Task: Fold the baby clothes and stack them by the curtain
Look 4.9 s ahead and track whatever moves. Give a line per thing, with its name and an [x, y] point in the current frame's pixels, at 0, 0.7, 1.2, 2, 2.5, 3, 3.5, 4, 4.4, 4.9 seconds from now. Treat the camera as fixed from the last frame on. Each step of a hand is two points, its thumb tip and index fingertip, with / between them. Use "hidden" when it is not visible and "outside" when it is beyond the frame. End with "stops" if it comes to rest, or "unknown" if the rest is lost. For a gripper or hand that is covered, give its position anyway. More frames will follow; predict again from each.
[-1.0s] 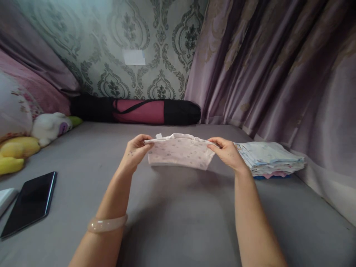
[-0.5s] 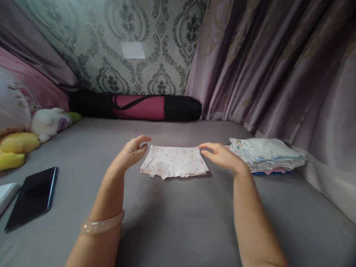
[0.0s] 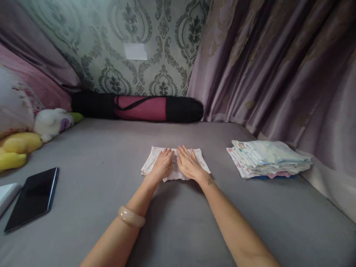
left hand: [169, 159]/[174, 152] [171, 158]/[167, 150] [166, 157]/[163, 151] [153, 157]/[155, 148] [148, 156]/[154, 147] [161, 155]/[164, 148] [163, 157]/[160, 149] [150, 156]/[147, 154] [153, 159]/[149, 162] [163, 148]/[161, 142]
right hand: [178, 159]/[176, 149] [182, 159]/[182, 150] [188, 157]/[189, 149] [167, 161]/[172, 150] [159, 160]/[164, 151] [168, 156]/[169, 147] [182, 157]/[185, 148] [206, 153]/[202, 155] [199, 161]/[204, 167] [201, 159]/[202, 159]

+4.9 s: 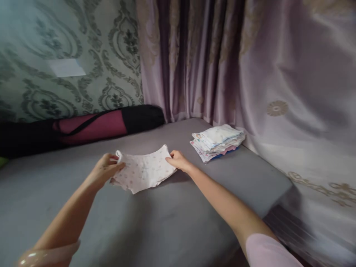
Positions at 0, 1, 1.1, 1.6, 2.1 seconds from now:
pale pink patterned baby garment: [144, 171] [221, 128] [221, 129] [217, 134] [216, 136]
left hand: [125, 162]/[123, 157] [209, 132]/[206, 125] [210, 133]/[206, 127] [209, 139]/[205, 134] [215, 143]/[207, 135]
right hand: [167, 159]/[169, 159] [239, 122]/[233, 119] [239, 121]/[233, 118] [230, 124]/[229, 124] [225, 126]/[227, 127]

